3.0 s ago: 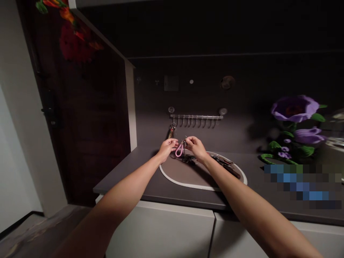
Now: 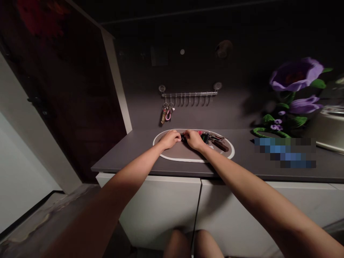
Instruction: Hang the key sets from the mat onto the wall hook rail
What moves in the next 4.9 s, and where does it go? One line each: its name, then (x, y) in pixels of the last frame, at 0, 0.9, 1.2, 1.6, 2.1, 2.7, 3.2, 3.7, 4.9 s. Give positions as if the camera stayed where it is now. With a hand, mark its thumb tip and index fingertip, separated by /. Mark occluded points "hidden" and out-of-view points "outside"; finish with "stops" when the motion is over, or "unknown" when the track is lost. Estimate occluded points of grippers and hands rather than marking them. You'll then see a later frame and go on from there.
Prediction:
small metal key set: (182, 137) (178, 136) (178, 135) (179, 135) (178, 130) (179, 109) (176, 109) hidden (174, 112)
left hand: (180, 140)/(181, 140) (176, 130)/(176, 131) (177, 129)/(177, 130) (178, 129)/(177, 130) (174, 127)/(175, 129) (171, 126)/(172, 130) (170, 126)/(172, 130) (170, 126)/(171, 130) (176, 136)/(177, 136)
right hand: (186, 136)/(182, 135) (182, 135)/(179, 135) (181, 131)/(180, 134) (181, 131)/(181, 133) (181, 124)/(181, 127) (178, 101)/(177, 104) (177, 101)/(175, 103) unknown

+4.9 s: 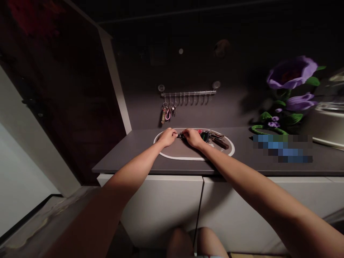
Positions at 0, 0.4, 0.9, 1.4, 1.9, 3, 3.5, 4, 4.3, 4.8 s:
small dark key set: (180, 135) (180, 136) (180, 136) (179, 134) (179, 134) (182, 108) stops
left hand: (177, 135)/(178, 135) (176, 135)/(177, 136) (177, 133)/(178, 134) (177, 127)/(178, 129) (177, 127)/(178, 128) (176, 129)/(177, 132) (175, 128)/(177, 131) (174, 128)/(175, 131) (174, 129)/(175, 131) (182, 132)/(184, 133)
right hand: (185, 134)/(182, 134) (185, 135)/(182, 134) (183, 135)/(180, 135) (180, 132)/(178, 131) (180, 130)/(180, 131) (183, 103)/(182, 105) (182, 102)/(181, 102) unknown

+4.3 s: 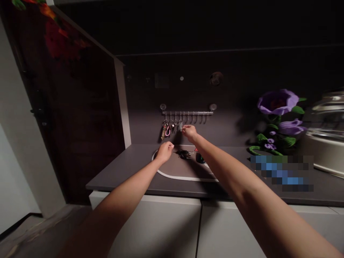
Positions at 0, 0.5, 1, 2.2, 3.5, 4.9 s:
black-headed key set: hidden (183, 155) (184, 155) (181, 153) (187, 130) (184, 127)
left hand: (173, 146)/(174, 148) (180, 149)/(182, 150) (180, 156)/(183, 156) (179, 147)/(181, 147) (178, 147)/(180, 150) (177, 147)/(178, 149)
right hand: (181, 128)/(182, 127) (185, 141)/(183, 140) (187, 153)/(183, 152) (183, 150)/(181, 149) (188, 126)/(188, 127) (186, 124)/(184, 125)

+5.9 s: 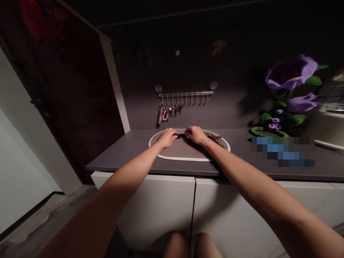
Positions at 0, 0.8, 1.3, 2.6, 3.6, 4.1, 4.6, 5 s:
black-headed key bunch: (181, 135) (180, 136) (180, 135) (181, 132) (186, 106) stops
left hand: (177, 136)/(178, 135) (177, 134)/(178, 137) (177, 132)/(179, 134) (177, 128)/(178, 129) (177, 131)/(179, 133) stops
right hand: (186, 133)/(184, 133) (186, 135)/(184, 136) (184, 134)/(182, 134) (182, 126)/(184, 127) (188, 101)/(188, 101) (188, 105)/(187, 105) unknown

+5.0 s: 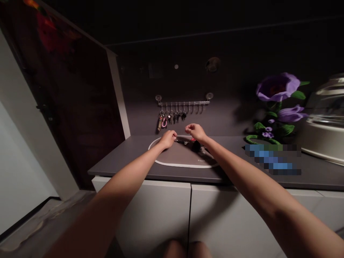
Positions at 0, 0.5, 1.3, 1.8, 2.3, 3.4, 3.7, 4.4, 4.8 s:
long dangling key set: (183, 142) (182, 141) (181, 143) (180, 142) (179, 140) (183, 136) (187, 132) (190, 118) (189, 120)
left hand: (174, 138)/(177, 137) (176, 138)/(179, 138) (175, 140)/(177, 141) (177, 138)/(180, 138) (178, 134)/(180, 132) (181, 132)/(181, 130) (181, 135)/(181, 137) (182, 138)/(184, 141) (182, 138)/(183, 141)
right hand: (186, 130)/(186, 130) (187, 139)/(184, 139) (186, 141)/(185, 141) (187, 140)/(185, 140) (185, 138)/(182, 137) (185, 131)/(187, 131) (189, 124)/(192, 125) (192, 111)/(193, 110) (191, 113)/(191, 112)

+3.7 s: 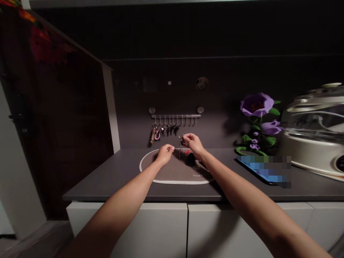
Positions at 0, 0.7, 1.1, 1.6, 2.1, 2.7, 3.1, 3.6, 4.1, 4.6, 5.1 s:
long dangling key set: (181, 144) (183, 130) (182, 132) stops
left hand: (174, 148)/(175, 149) (176, 151)/(177, 153) (175, 151)/(177, 154) (176, 153)/(177, 155) (176, 154)/(177, 157) (185, 151)/(185, 152) (194, 152)/(193, 150) (195, 157)/(194, 154) (194, 156)/(194, 154) (193, 156)/(193, 153) (191, 153)/(192, 151)
right hand: (183, 136)/(185, 138) (185, 123)/(185, 122) (184, 125)/(184, 125) (184, 128)/(184, 127) (186, 130)/(187, 128) (197, 144)/(197, 144) (201, 149)/(199, 149) (202, 155)/(202, 155) (205, 155)/(203, 154) (204, 159)/(202, 158) (205, 152)/(204, 154)

